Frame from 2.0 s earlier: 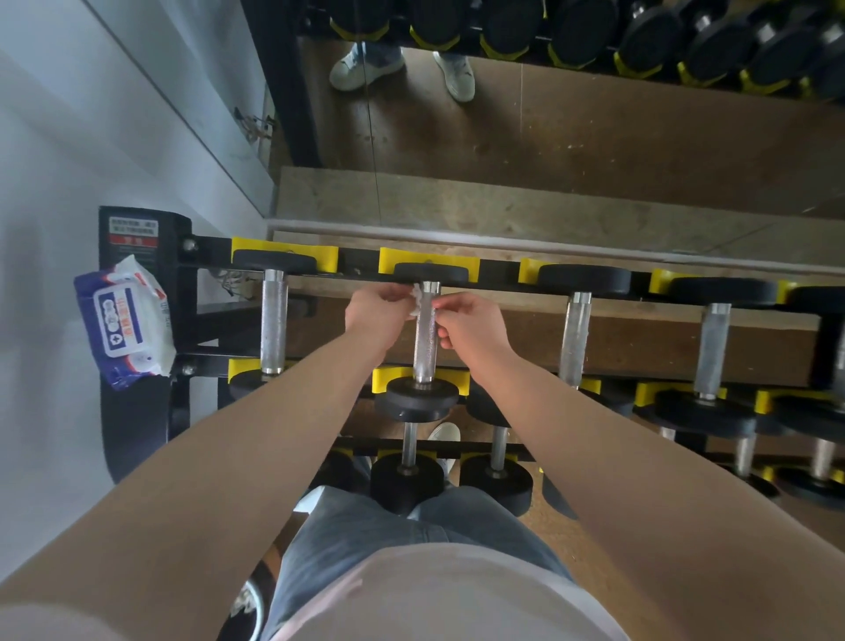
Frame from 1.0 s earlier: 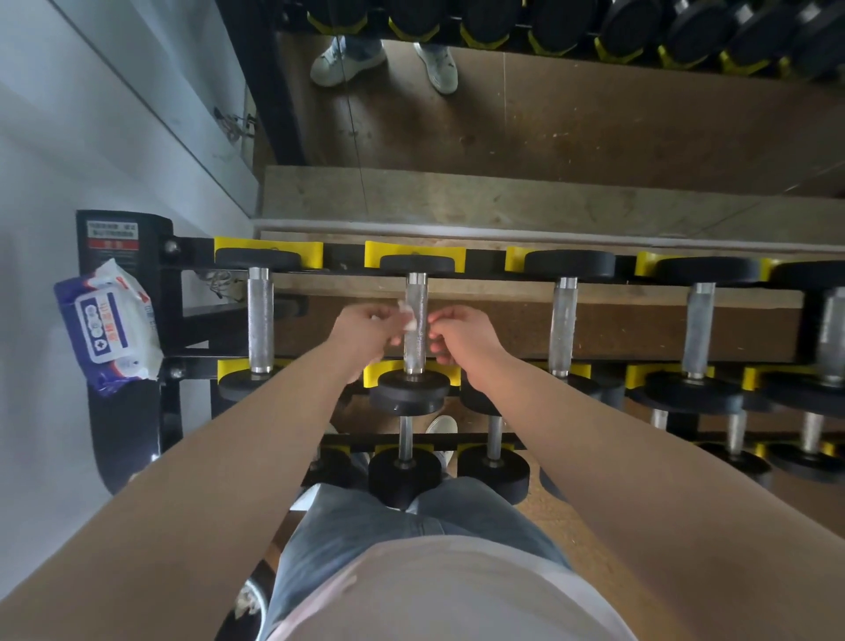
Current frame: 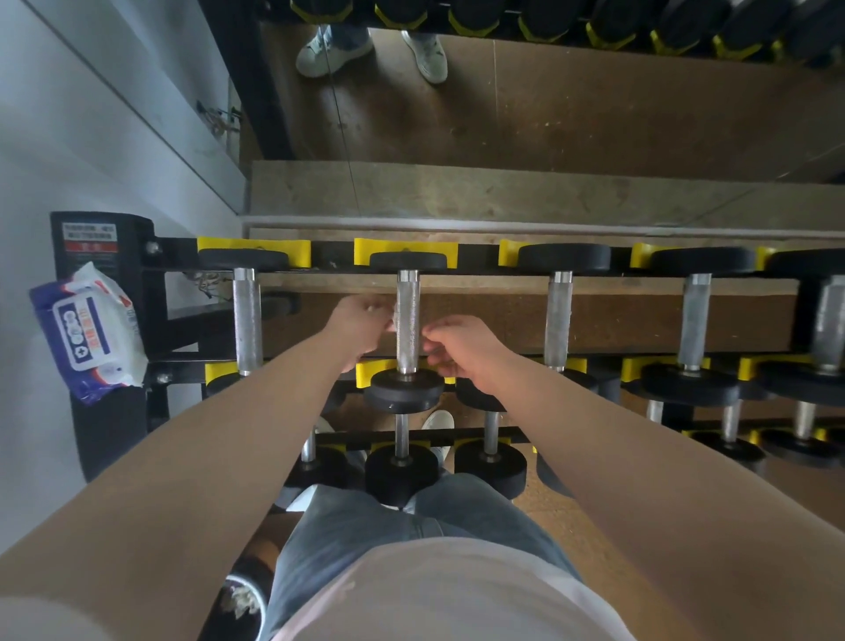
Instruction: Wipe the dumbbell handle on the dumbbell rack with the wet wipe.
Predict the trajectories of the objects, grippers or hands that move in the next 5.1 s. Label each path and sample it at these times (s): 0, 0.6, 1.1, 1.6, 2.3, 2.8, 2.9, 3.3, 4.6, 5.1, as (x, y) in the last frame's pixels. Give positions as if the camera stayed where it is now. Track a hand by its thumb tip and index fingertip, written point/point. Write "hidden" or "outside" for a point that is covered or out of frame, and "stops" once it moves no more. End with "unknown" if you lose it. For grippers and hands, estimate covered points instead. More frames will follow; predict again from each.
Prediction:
small white wet wipe: (393, 321) (393, 294) (393, 306) (393, 354) (431, 357) (483, 361) (500, 362) (580, 340) (577, 295) (578, 294)
left hand: (386, 310)/(390, 310) (385, 289)/(394, 285) (391, 305)/(401, 299) (385, 346)/(385, 358) (428, 346)/(424, 353) (468, 369)/(484, 363) (493, 361)/(500, 356) (587, 331)/(567, 321) (550, 339)/(545, 336) (554, 348)/(550, 346)
right hand: (430, 332)/(423, 332) (436, 334)/(428, 333) (442, 336)/(434, 335) (441, 344)/(436, 344) (434, 356)/(430, 340) (509, 345)/(509, 338) (517, 346)/(519, 337) (588, 330)/(580, 318) (582, 291)/(574, 279) (584, 292)/(573, 284)

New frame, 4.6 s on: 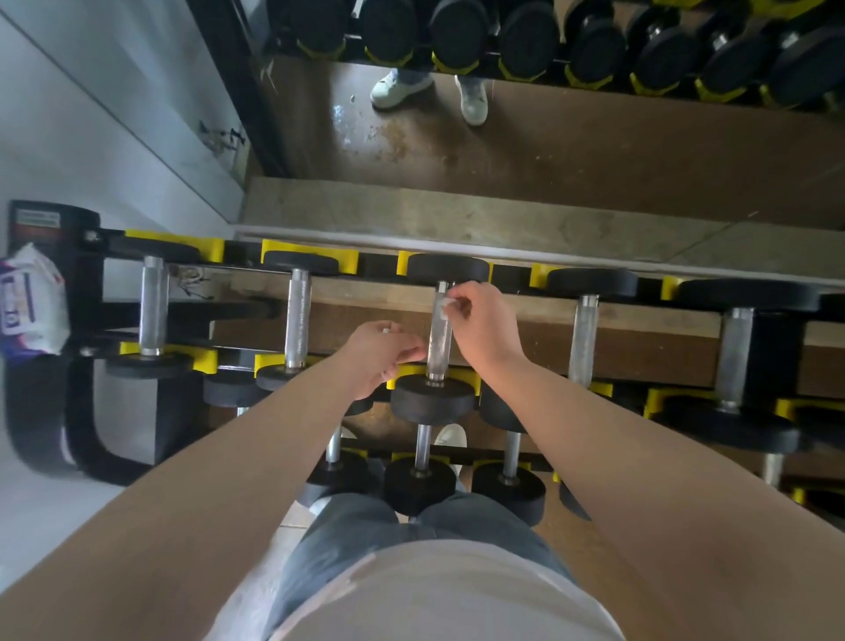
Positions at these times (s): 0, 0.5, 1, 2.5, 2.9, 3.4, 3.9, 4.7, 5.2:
small white wet wipe: (449, 304) (450, 303) (431, 367) (452, 305) (450, 324) (452, 356) (453, 356) (456, 326) (457, 307)
left hand: (416, 343)/(404, 338) (421, 352)/(411, 349) (418, 355)/(407, 352) (409, 353)/(408, 353) (413, 358)/(412, 352) (415, 357)/(417, 358) (401, 359)/(407, 346) (396, 362)/(414, 347) (394, 361)/(412, 346)
right hand: (451, 300)/(450, 288) (453, 301)/(448, 293) (438, 362)/(433, 359) (451, 305)/(455, 298) (449, 321)/(452, 319) (454, 368)/(451, 371) (455, 369)/(448, 372) (458, 336)/(446, 332) (455, 322)/(443, 316)

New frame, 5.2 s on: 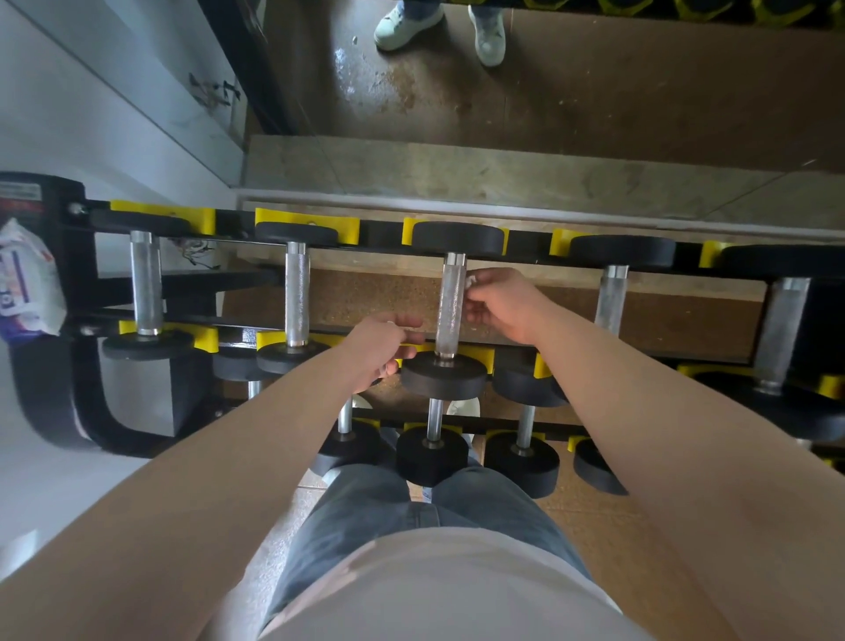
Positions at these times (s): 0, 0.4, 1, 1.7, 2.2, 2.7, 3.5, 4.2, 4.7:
small white wet wipe: (469, 280) (468, 290) (467, 293) (469, 269) (451, 319) (425, 302) (443, 291) (433, 315) (435, 290)
left hand: (400, 340)/(420, 324) (405, 338)/(423, 324) (407, 341)/(427, 327) (406, 344)/(427, 332) (417, 306)/(428, 315) (429, 311)/(419, 311) (449, 289)/(443, 291) (437, 316)/(432, 322) (434, 298)/(439, 298)
right hand: (466, 297)/(453, 291) (465, 299)/(457, 305) (467, 292)/(461, 294) (474, 271)/(468, 269) (453, 326)/(452, 321) (428, 311)/(428, 298) (478, 322)/(463, 311) (467, 336)/(453, 326) (469, 338)/(454, 328)

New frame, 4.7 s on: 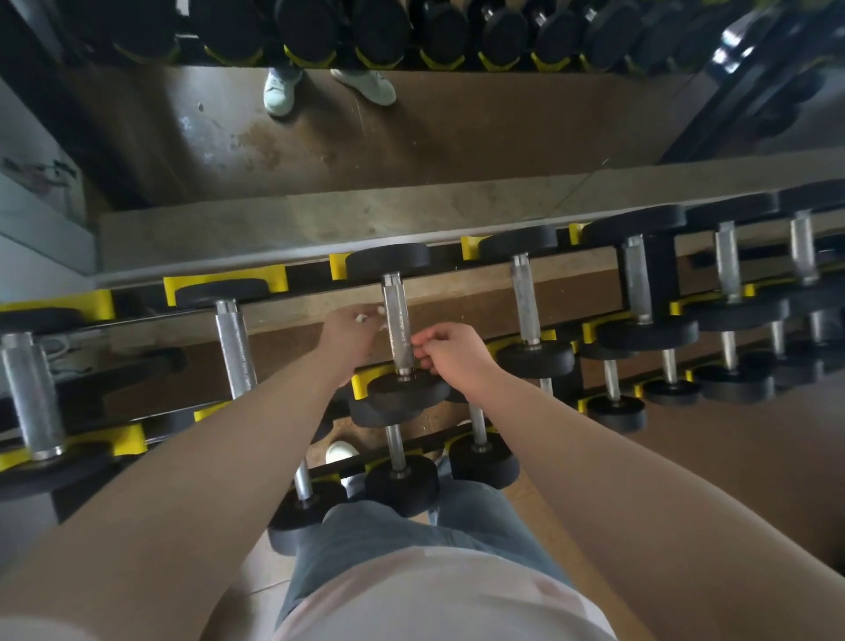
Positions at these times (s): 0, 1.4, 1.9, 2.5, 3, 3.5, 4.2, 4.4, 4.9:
small white wet wipe: (378, 313) (377, 293) (381, 294) (395, 308) (400, 327) (390, 363) (528, 317) (555, 303) (543, 270)
left hand: (380, 320)/(383, 320) (379, 289)/(377, 287) (383, 290)/(383, 294) (399, 302)/(394, 303) (407, 322)/(404, 323) (402, 363)/(403, 363) (537, 322)/(527, 314) (559, 302)/(549, 305) (530, 295)/(513, 307)
right hand: (426, 346)/(411, 340) (424, 346)/(412, 342) (423, 348)/(410, 345) (421, 347)/(407, 346) (427, 345)/(417, 342) (427, 346)/(415, 343) (534, 315)/(526, 300) (563, 307)/(557, 295) (553, 267)/(540, 268)

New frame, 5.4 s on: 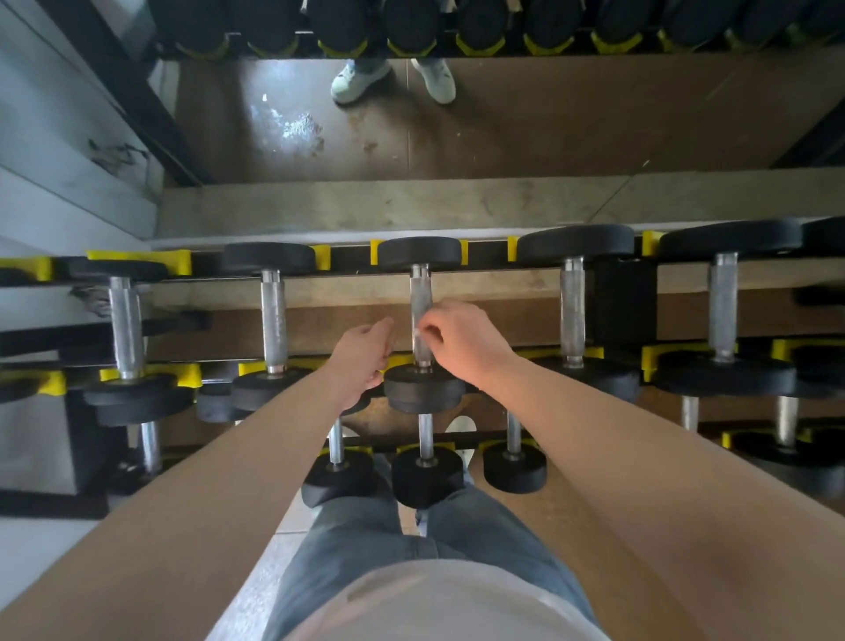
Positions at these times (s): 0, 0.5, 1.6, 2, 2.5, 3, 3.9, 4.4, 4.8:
small white wet wipe: (420, 330) (420, 362) (437, 342) (435, 293) (433, 282) (435, 281) (423, 322) (410, 325) (408, 363)
right hand: (423, 327)/(419, 326) (425, 359)/(417, 358) (437, 343)/(432, 348) (437, 306)/(426, 298) (432, 297)/(423, 288) (433, 287)/(425, 277) (426, 318)/(422, 315) (411, 319)/(410, 316) (408, 361)/(407, 362)

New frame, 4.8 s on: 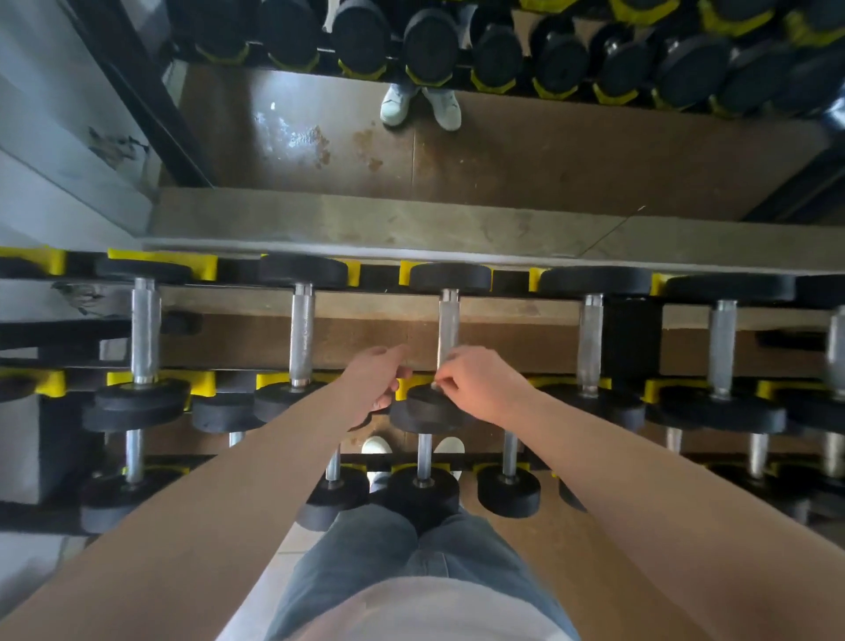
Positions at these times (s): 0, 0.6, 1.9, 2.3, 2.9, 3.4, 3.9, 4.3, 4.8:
small white wet wipe: (436, 385) (430, 353) (436, 320) (440, 346) (436, 322) (440, 309) hidden hidden hidden
left hand: (406, 348)/(406, 361) (403, 335)/(404, 354) (441, 312)/(435, 316) (446, 338)/(440, 343) (430, 324)/(434, 324) (430, 312)/(441, 311) (432, 321)/(440, 318) (432, 326)/(439, 323) (429, 319)/(441, 314)
right hand: (437, 382)/(433, 383) (442, 364)/(435, 354) (470, 340)/(461, 329) (467, 353)/(459, 343) (474, 355)/(464, 345) stops

